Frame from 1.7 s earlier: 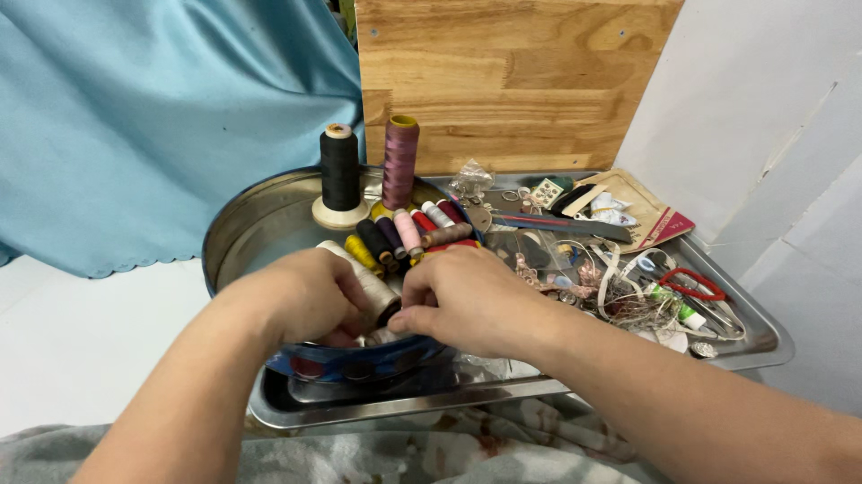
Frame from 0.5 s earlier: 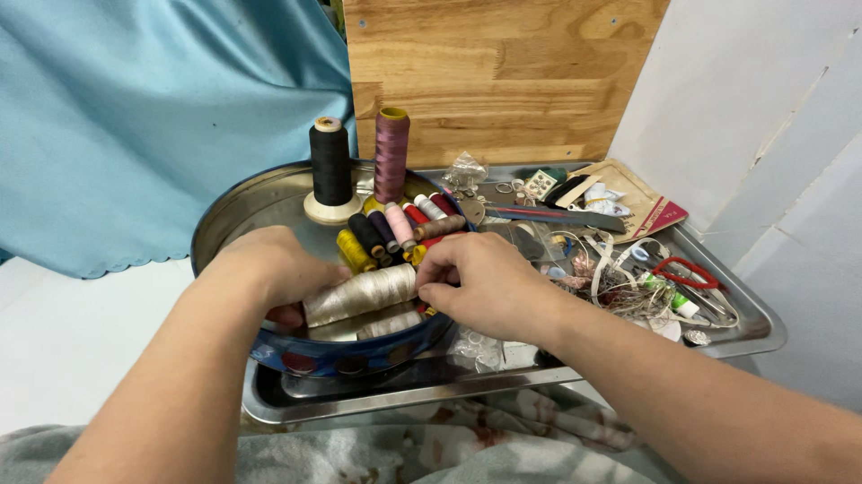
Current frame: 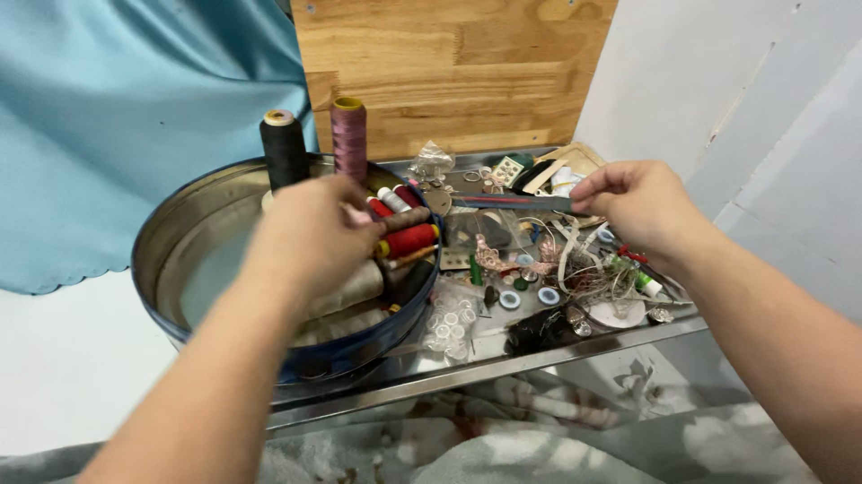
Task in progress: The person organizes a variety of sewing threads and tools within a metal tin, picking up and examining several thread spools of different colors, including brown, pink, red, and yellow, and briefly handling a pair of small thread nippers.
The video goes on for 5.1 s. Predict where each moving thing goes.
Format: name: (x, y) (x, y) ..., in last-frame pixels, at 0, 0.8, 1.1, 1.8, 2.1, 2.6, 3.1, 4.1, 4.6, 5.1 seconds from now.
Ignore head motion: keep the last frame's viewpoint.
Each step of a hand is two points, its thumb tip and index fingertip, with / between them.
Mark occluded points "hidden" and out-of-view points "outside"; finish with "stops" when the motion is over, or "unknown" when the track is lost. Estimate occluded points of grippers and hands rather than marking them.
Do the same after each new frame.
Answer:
small black spool with tangled thread: (539, 331) (562, 324) (575, 298) (525, 215) (519, 214) (502, 207) (513, 204) (417, 193) (474, 223) (514, 221)
metal thread nippers: (677, 284) (677, 284) (677, 284) (677, 284) (677, 284) (677, 284) (677, 284) (677, 284) (647, 253) (629, 233)
left hand: (378, 225)/(362, 214) (544, 349)/(532, 329) (562, 314)/(544, 305) (484, 193)/(485, 201) (544, 211)/(532, 209) (545, 227)/(487, 172) (543, 224)/(502, 159) (422, 173)/(401, 173) (474, 202)/(459, 205) (514, 206)/(504, 209)
right hand: (584, 206)/(574, 202) (610, 251)/(599, 246) (581, 311)/(558, 282) (573, 221)/(562, 226) (567, 212)/(558, 223) (566, 224)/(559, 237) (555, 237)/(539, 222) (523, 266)/(516, 256) (659, 298)/(662, 285) (650, 271)/(645, 247)

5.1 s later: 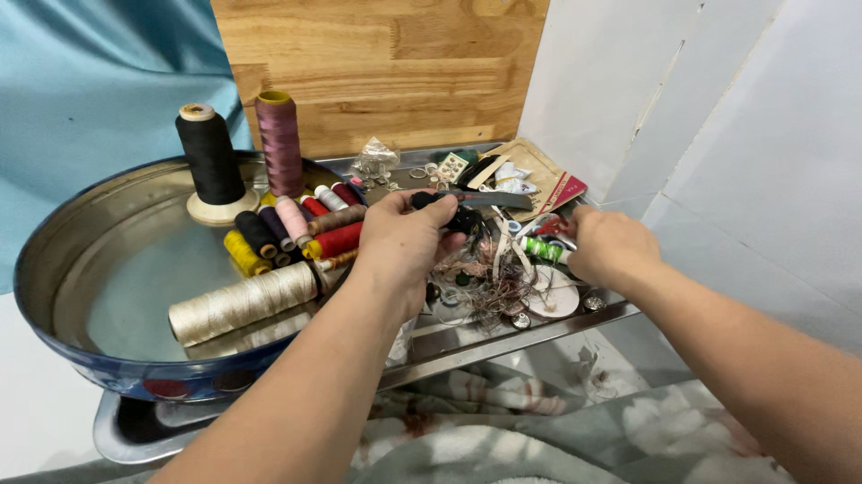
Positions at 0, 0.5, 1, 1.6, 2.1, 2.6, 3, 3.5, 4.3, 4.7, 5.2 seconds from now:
small black spool with tangled thread: (447, 212) (427, 199) (406, 193) (404, 201) (420, 243) (451, 264) (440, 253) (444, 273) (449, 282) stops
metal thread nippers: (566, 222) (572, 168) (519, 246) (516, 271) (536, 255) (511, 189) (540, 183) (516, 238) (496, 245) (492, 247) (486, 246)
left hand: (449, 198)/(441, 201) (415, 190)/(418, 179) (396, 163)/(390, 179) (393, 176)/(384, 183) (423, 220)/(434, 212) (457, 239)/(484, 218) (446, 241)/(468, 195) (457, 276)/(490, 206) (470, 301)/(509, 222) stops
right hand: (585, 258)/(581, 234) (593, 190)/(554, 158) (534, 244)/(491, 191) (519, 230)/(472, 266) (500, 202)/(468, 238) (481, 219)/(480, 226) (520, 159)/(496, 185) (502, 211)/(509, 256) (487, 234)/(503, 271) (487, 232)/(529, 270) (488, 232)/(536, 271)

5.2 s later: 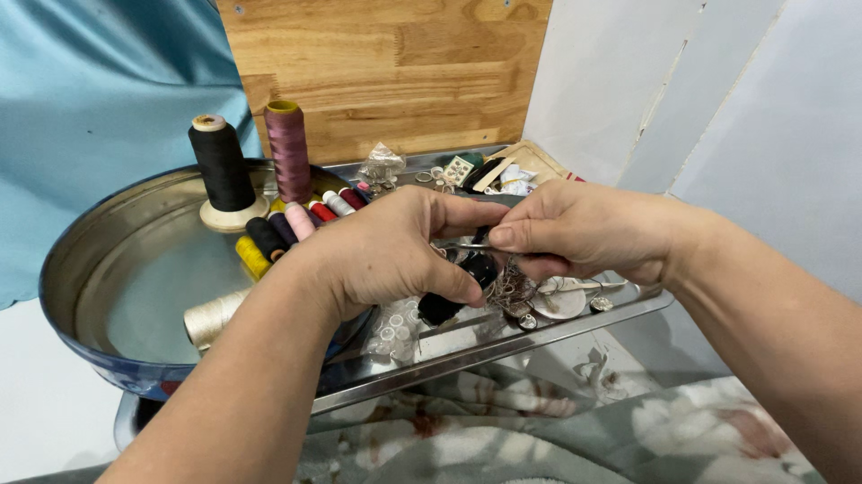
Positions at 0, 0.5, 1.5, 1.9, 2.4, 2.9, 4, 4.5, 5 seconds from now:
small black spool with tangled thread: (457, 288) (440, 275) (444, 196) (436, 200) (416, 187) (451, 217) (442, 185) (461, 203) (441, 208)
metal thread nippers: (490, 249) (546, 183) (517, 161) (533, 159) (538, 189) (506, 152) (537, 159) (531, 169) (517, 143)
left hand: (477, 304)/(517, 224) (449, 271)/(484, 201) (438, 195)/(425, 165) (431, 193)/(426, 169) (425, 174)/(410, 170) (483, 220)/(446, 190) (429, 149)/(431, 166) (460, 168)/(469, 188) (430, 164)/(442, 192)
right hand: (492, 235)/(541, 273) (524, 209)/(494, 201) (465, 214)/(475, 203) (492, 202)/(494, 198) (512, 225)/(513, 220) (470, 189)/(478, 197) (511, 153)/(497, 170) (508, 163)/(505, 179) (480, 181)/(467, 175)

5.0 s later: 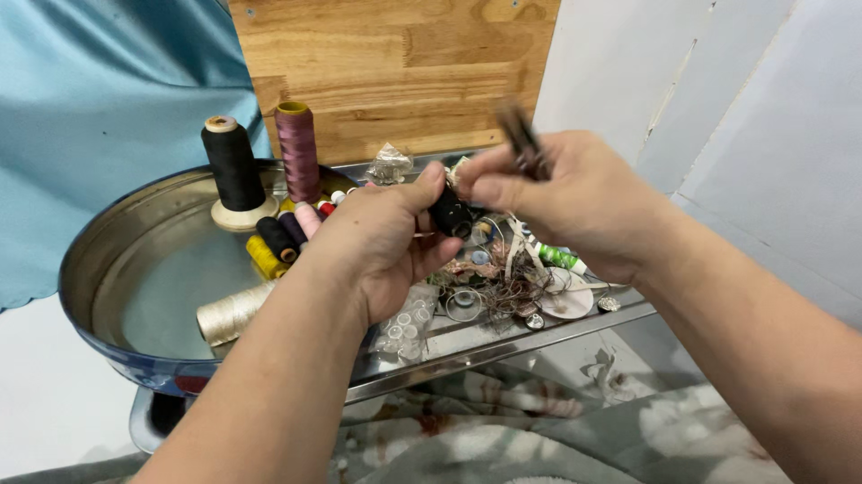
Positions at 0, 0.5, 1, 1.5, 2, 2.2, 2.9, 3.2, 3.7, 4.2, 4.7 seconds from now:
small black spool with tangled thread: (448, 210) (444, 225) (402, 210) (441, 207) (417, 204) (413, 205) (423, 218) (384, 205) (439, 228) (450, 234) (454, 242)
metal thread nippers: (524, 145) (501, 179) (498, 194) (527, 158) (508, 184) (521, 179) (563, 131) (596, 111) (524, 198) (498, 218) (485, 223)
left hand: (437, 167)/(449, 194) (450, 182)/(449, 210) (406, 173)/(384, 195) (436, 183)/(413, 199) (405, 186)/(306, 209) (398, 185)/(309, 212) (420, 193)/(435, 191) (383, 182)/(387, 178) (429, 196)/(418, 188) (439, 218)/(450, 185) (449, 229)/(460, 187)
right hand: (487, 183)/(474, 177) (477, 216)/(482, 220) (477, 235)/(488, 244) (482, 197)/(478, 198) (470, 229)/(470, 226) (482, 219)/(480, 222) (505, 167)/(526, 158) (549, 139)/(539, 130) (498, 181)/(475, 208) (501, 208)/(474, 223) (479, 208)/(481, 241)

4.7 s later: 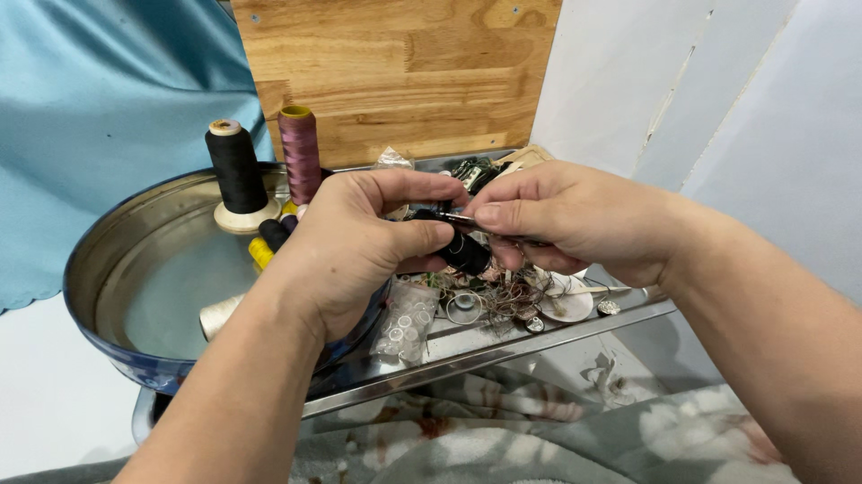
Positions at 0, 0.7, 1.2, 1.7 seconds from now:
metal thread nippers: (485, 225) (474, 212) (503, 211) (471, 210)
left hand: (449, 231)/(460, 189) (467, 233)/(474, 182) (459, 227)/(467, 170) (469, 244)/(479, 179)
right hand: (478, 210)/(481, 243) (488, 207)/(485, 228) (510, 202)/(504, 225) (488, 200)/(485, 223)

